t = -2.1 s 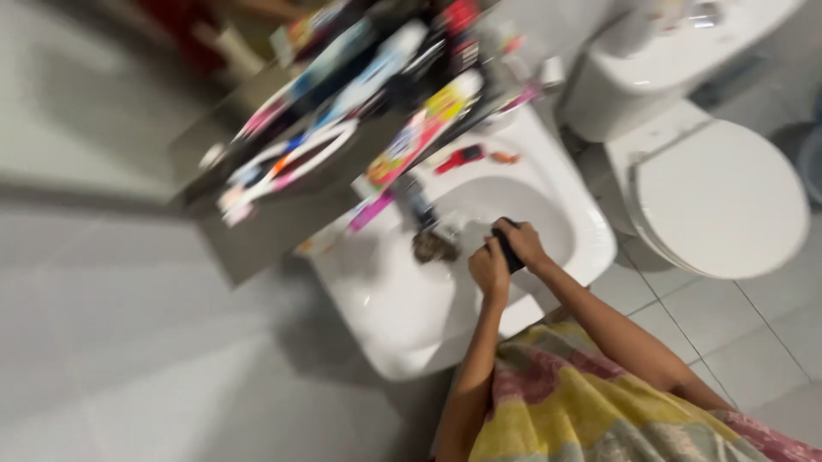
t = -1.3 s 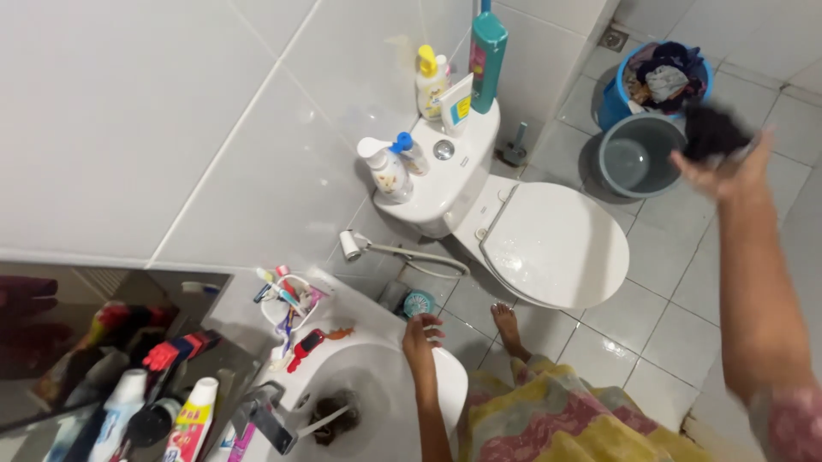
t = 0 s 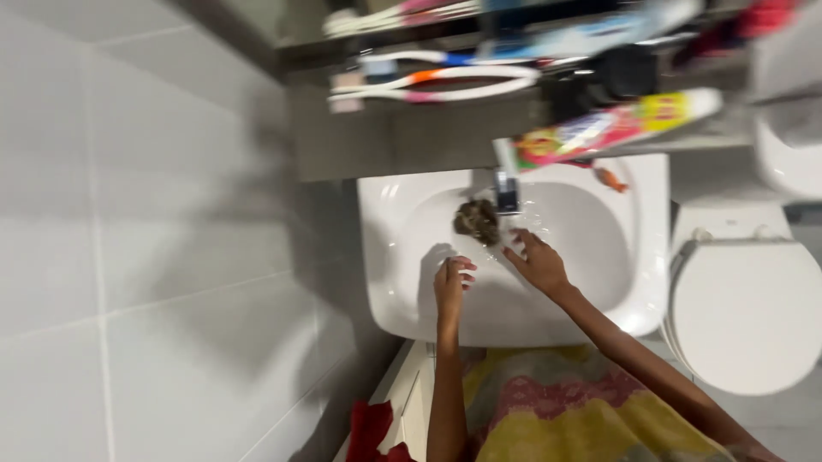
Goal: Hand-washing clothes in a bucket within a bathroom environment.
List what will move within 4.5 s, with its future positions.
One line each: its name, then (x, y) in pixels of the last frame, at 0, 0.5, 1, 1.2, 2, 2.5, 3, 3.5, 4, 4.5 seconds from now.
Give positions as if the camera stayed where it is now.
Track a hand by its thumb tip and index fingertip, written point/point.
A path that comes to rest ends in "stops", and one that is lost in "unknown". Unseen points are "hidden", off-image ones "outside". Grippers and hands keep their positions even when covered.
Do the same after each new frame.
brown patterned cloth: (477, 221) (476, 258) (516, 246) (526, 241) (534, 242) (535, 247) (553, 241) (559, 264) (566, 270) (689, 420)
chrome sink tap lever: (507, 193) (507, 193) (507, 193) (507, 193) (507, 193) (507, 193) (534, 202) (572, 212) (583, 206) (583, 206)
left hand: (456, 260)/(468, 262) (449, 243)/(460, 246) (500, 236)/(519, 243) (508, 241)/(519, 247) (479, 220)/(490, 213) (478, 216)/(490, 211) (545, 190)/(537, 161) (578, 201)/(570, 169) (583, 256)/(597, 227) (760, 461)/outside
right hand: (504, 248)/(515, 232) (482, 261)/(476, 248) (495, 222)/(503, 224) (514, 215)/(515, 222) (529, 226)/(517, 216) (533, 227)/(524, 226) (543, 239)/(545, 257) (569, 230)/(559, 255) (617, 260)/(594, 262) outside/(763, 451)

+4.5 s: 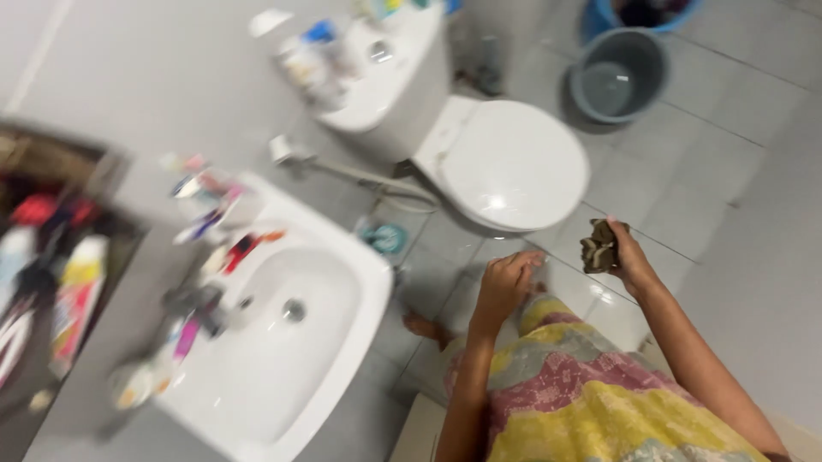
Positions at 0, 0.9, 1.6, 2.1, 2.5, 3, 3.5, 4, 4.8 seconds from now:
brown patterned cloth: (600, 248) outside outside outside (726, 30) (726, 30) (726, 30) hidden hidden
left hand: (527, 262)/(539, 252) (743, 87)/(746, 83) outside (817, 19)/(810, 24) (801, 20)/(795, 25) (786, 22)/(776, 29) (740, 71)/(713, 74) (701, 93)/(687, 84) (711, 64)/(691, 61)
right hand: (611, 217)/(598, 227) outside outside outside outside outside (738, 27)/(703, 21) (700, 46)/(694, 42) (725, 33)/(701, 23)

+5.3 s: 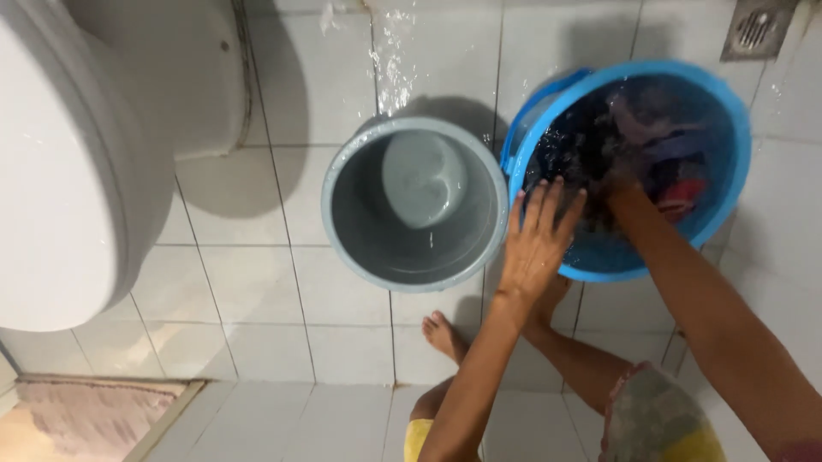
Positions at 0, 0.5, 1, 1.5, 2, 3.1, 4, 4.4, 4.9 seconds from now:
brown patterned cloth: hidden (618, 282) (630, 286) (643, 290) hidden (583, 272) stops
dark navy garment: hidden hidden hidden hidden hidden (633, 204) (624, 195) (592, 189) (640, 235)
light grey cloth: (586, 214) (586, 214) (610, 219) (634, 224) (593, 170) (543, 240) stops
orange cloth: hidden (602, 247) (607, 250) (612, 253) (561, 178) (572, 214) stops
left hand: (557, 227)/(579, 191) (581, 235)/(585, 190) (604, 219)/(606, 194) (554, 263)/(550, 235) (543, 253)/(541, 232) (572, 237)/(577, 236) (494, 233)/(503, 238) (470, 279)/(486, 276) (558, 223)/(542, 219)
right hand: (576, 187)/(577, 160) (612, 264)/(618, 218) (592, 218)/(607, 204) (656, 271)/(665, 222) (581, 227)/(596, 193) (680, 258)/(703, 245) (656, 242)/(665, 238) (571, 221)/(582, 201) (705, 298)/(688, 274)

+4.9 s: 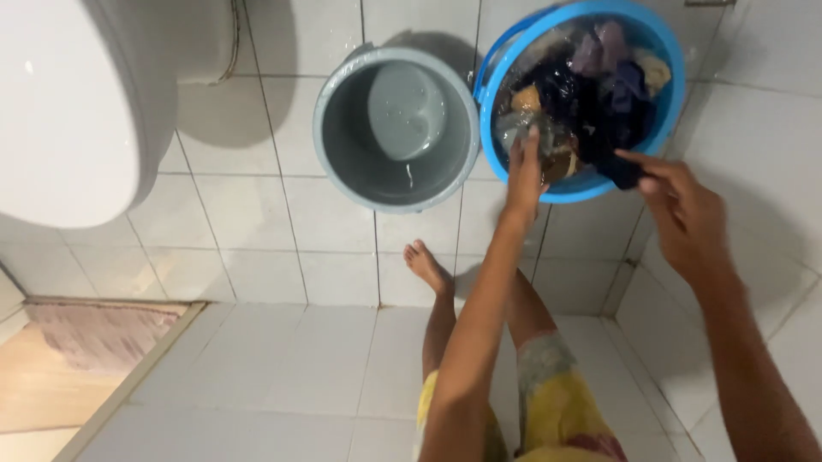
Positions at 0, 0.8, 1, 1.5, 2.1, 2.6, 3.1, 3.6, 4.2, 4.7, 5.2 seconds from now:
dark navy garment: (601, 139) (643, 189) (613, 175) (618, 206) (641, 208) (629, 235) (494, 179) (416, 119) stops
light grey cloth: (520, 130) (520, 130) (520, 130) (520, 130) (520, 130) (520, 130) (520, 130) (534, 147) (589, 225) (640, 235) (622, 178)
left hand: (530, 131)/(519, 136) (620, 132)/(614, 157) (598, 145)/(558, 139) (591, 154)/(610, 184) (613, 180)/(602, 178) (647, 182)/(626, 208) (484, 172)/(443, 161) (461, 226)/(465, 221) (578, 155)/(567, 160) (626, 155)/(613, 152) (590, 159)/(596, 159)
right hand: (644, 182)/(634, 164) (665, 138)/(639, 145) (635, 152)/(616, 151) (613, 168)/(619, 176) (639, 180)/(642, 192) (648, 182)/(628, 201) (574, 177)/(574, 175) (529, 173)/(546, 137) (595, 224)/(610, 240) (677, 171)/(620, 144) (637, 146)/(625, 182)

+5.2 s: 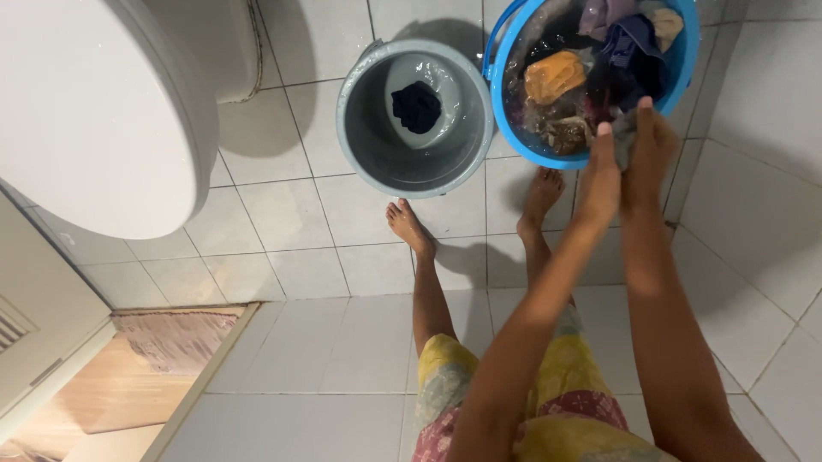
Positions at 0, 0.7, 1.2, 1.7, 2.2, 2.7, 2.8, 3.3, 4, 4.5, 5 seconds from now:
light grey cloth: (624, 139) (624, 136) (398, 119) stops
orange cloth: (554, 76) (554, 76) (554, 76) (537, 107) (614, 175) (588, 120) (597, 110) (633, 124) (625, 146) (633, 154) (433, 125)
left hand: (594, 124)/(604, 124) (522, 147)/(529, 143) (473, 194)/(496, 190) (495, 162)/(512, 157) (573, 169)/(588, 152) (621, 120)/(609, 122) (643, 111)/(621, 80) (635, 139)/(630, 116) (611, 131)/(608, 161) (616, 129)/(618, 154) (415, 182)/(375, 175)
right hand: (643, 106)/(635, 144) (628, 101)/(642, 109) (555, 111)/(568, 91) (554, 149)/(560, 149) (722, 166)/(719, 169) (584, 148)/(598, 128) (583, 144)/(602, 120) (633, 121)/(642, 121) (625, 132)/(630, 144) (641, 132)/(635, 150) (587, 147)/(624, 118)

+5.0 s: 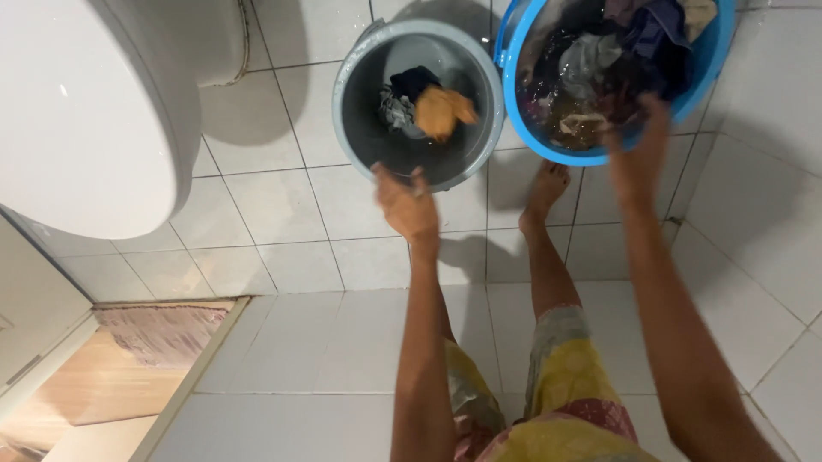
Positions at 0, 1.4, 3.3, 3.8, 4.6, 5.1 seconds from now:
orange cloth: (443, 112) (600, 90) stops
grey bucket: (417, 105) (589, 48) (641, 27) (641, 27) (644, 65) (660, 101)
blue bucket: (618, 64) (570, 197) (540, 200) (540, 200) (537, 205) (514, 209)
left hand: (419, 170)/(375, 163) (502, 57)/(478, 34) (450, 234)/(432, 215) (457, 239)/(414, 216) (458, 217)/(443, 216) (441, 205)/(428, 206)
right hand: (604, 132)/(646, 100) (505, 249)/(495, 249) unknown

